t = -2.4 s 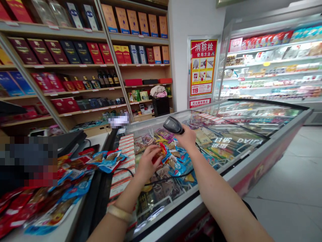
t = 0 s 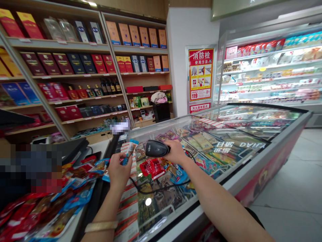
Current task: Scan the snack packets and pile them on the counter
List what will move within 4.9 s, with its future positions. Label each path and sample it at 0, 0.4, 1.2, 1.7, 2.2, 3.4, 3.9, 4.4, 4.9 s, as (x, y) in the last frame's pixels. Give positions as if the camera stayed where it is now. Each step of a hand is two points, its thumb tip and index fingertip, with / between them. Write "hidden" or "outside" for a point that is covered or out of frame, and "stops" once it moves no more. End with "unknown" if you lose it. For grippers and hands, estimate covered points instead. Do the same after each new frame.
black barcode scanner: (157, 149) (155, 150) (176, 132) (173, 133) (172, 135) (152, 154) (149, 158) (156, 147) (173, 133)
blue snack packet: (128, 152) (136, 152) (164, 159) (164, 160) (164, 160) hidden hidden hidden hidden
blue snack packet: (107, 176) (107, 176) (107, 176) (107, 176) (122, 160) (119, 167) (123, 167) (126, 164) (161, 162)
left hand: (130, 156)/(125, 157) (136, 156)/(131, 159) (159, 163)/(162, 162) (135, 159)/(132, 154) (125, 163)/(121, 160) (129, 161)/(125, 158) (131, 161)/(126, 161) (131, 157)/(127, 158) (155, 163)/(156, 157)
right hand: (161, 154)/(161, 151) (160, 155)/(160, 152) (177, 138)/(179, 136) (175, 140)/(177, 138) (174, 141)/(175, 138) (157, 160)/(156, 156) (155, 164)/(156, 160) (160, 154)/(160, 149) (174, 139)/(175, 137)

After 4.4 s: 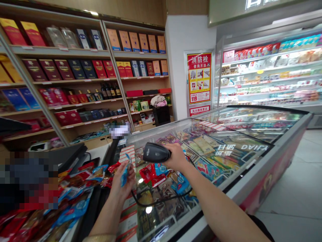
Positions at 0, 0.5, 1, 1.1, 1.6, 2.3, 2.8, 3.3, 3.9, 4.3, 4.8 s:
black barcode scanner: (156, 153) (173, 138) (171, 139) (171, 140) (168, 141) (152, 160) (152, 160) (174, 137) (174, 138) stops
blue snack packet: (125, 171) (162, 168) (165, 167) (165, 167) (165, 167) hidden hidden hidden hidden hidden hidden
red snack packet: (114, 168) (114, 168) (115, 168) (115, 169) (120, 158) (131, 157) (132, 156) (158, 160) (149, 171) stops
red snack packet: (107, 182) (107, 182) (107, 182) (107, 182) (107, 182) (107, 182) (107, 182) (107, 182) (113, 181) (115, 181) (114, 169)
left hand: (131, 163)/(127, 164) (156, 169)/(157, 162) (121, 174)/(121, 170) (117, 175)/(118, 174) (114, 166)/(111, 168) (127, 162)/(130, 159) (128, 162)/(132, 160) (156, 169)/(162, 160) (115, 180)/(118, 170) (111, 183)/(118, 179) (110, 162)/(112, 160)
right hand: (161, 159)/(160, 155) (175, 144)/(176, 141) (173, 146)/(175, 143) (173, 146)/(175, 143) (172, 148)/(172, 144) (157, 165)/(155, 160) (157, 165)/(155, 158) (177, 143)/(177, 141) (177, 145)/(178, 143) (176, 145)/(177, 143) (174, 146)/(175, 141)

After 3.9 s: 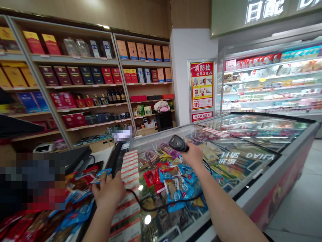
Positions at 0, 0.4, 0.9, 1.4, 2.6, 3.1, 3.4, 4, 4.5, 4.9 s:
black barcode scanner: (178, 144) (177, 145) (176, 145) (168, 151) (168, 151) (176, 146) (176, 147) (175, 147) (164, 156) (158, 164)
red snack packet: (118, 185) (120, 185) (120, 172) (132, 169) (138, 165) (158, 173) (153, 176) (153, 176) (153, 176) hidden
blue snack packet: (102, 175) (102, 175) (102, 175) (102, 175) (102, 175) (102, 175) (102, 175) (103, 170) (126, 162) (135, 159)
left hand: (119, 185)/(121, 174) (115, 187)/(122, 184) (115, 166)/(117, 164) (132, 168)/(126, 167) (139, 166)/(133, 164) (156, 173)/(157, 164) (128, 176)/(127, 170) (117, 176)/(116, 173) (126, 168)/(121, 160) (134, 169)/(130, 158)
right hand: (181, 150)/(182, 148) (180, 151)/(181, 148) (178, 151)/(179, 147) (170, 158)/(171, 154) (170, 158)/(171, 154) (178, 152)/(180, 149) (178, 153)/(180, 150) (177, 154)/(179, 151) (168, 163)/(168, 159) (163, 169)/(161, 163)

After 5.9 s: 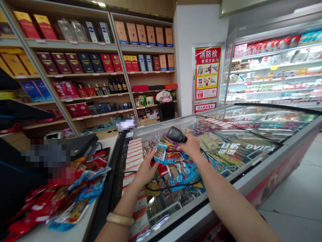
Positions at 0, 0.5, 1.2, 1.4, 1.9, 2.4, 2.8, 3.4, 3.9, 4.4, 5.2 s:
black barcode scanner: (176, 135) (175, 137) (173, 138) (171, 139) (161, 150) (160, 152) (161, 151) (177, 134) (176, 135) (174, 137) (162, 156)
red snack packet: hidden hidden (77, 153) (106, 150) (133, 152) (133, 153) (133, 154) (158, 160) (156, 161) (156, 161) hidden
red snack packet: hidden hidden hidden hidden hidden hidden hidden (114, 160) (114, 160) (115, 151) (118, 167)
left hand: (157, 161)/(156, 148) (115, 151)/(112, 145) (87, 156)/(83, 152) (106, 151)/(107, 147) (136, 158)/(132, 154) (134, 158)/(130, 157) (134, 157)/(130, 156) (156, 164)/(162, 154) (123, 168)/(119, 165) (120, 162)/(119, 152) (118, 154)/(112, 163)
right hand: (177, 142)/(179, 139) (177, 143)/(178, 140) (176, 145)/(177, 141) (174, 145)/(175, 142) (167, 154)/(164, 148) (166, 156)/(163, 151) (167, 155)/(165, 149) (179, 141)/(181, 137) (177, 142)/(179, 139) (177, 143)/(178, 140) (166, 160)/(162, 156)

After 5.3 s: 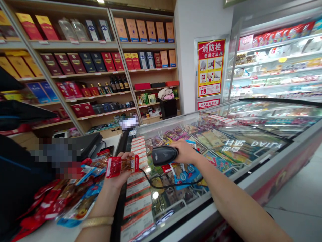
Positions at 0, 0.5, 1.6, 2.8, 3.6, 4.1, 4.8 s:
black barcode scanner: (164, 155) (164, 156) (182, 133) (174, 137) (158, 160) (160, 156) (178, 133)
red snack packet: (122, 165) (124, 165) (148, 163) (148, 163) hidden hidden hidden
blue snack packet: (91, 173) (91, 173) hidden (108, 164) (133, 170) (132, 170) (152, 160)
left hand: (122, 152)/(117, 161) (124, 151)/(119, 160) (116, 165)/(107, 162) (122, 155)/(119, 150) (133, 151)/(131, 153) (134, 151)/(132, 152) (150, 160)/(148, 152)
right hand: (169, 160)/(166, 156) (170, 159)/(168, 155) (183, 139)/(185, 136) (176, 144)/(177, 140) (165, 164)/(161, 157) (166, 160)/(164, 153) (180, 139)/(180, 135)

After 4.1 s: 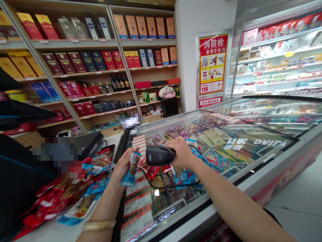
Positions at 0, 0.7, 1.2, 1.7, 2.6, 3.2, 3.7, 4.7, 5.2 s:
black barcode scanner: (159, 155) (178, 132) (176, 134) (176, 134) (163, 149) (158, 158) (163, 147) (174, 135) (172, 136)
blue snack packet: (131, 169) (152, 159) (155, 163) (155, 163) (155, 163) (155, 163) (155, 163) hidden hidden
blue snack packet: (97, 168) (97, 168) (106, 160) (114, 152) (124, 167) (130, 169) (136, 165) (156, 164) (156, 164)
left hand: (133, 150)/(132, 151) (150, 159)/(148, 151) unknown
right hand: (166, 159)/(164, 152) (180, 138)/(180, 134) (179, 140)/(180, 136) (180, 141)/(179, 136) (168, 154)/(166, 148) (164, 162)/(162, 156) (167, 153)/(166, 147) (176, 141)/(178, 137) (174, 143)/(176, 138)

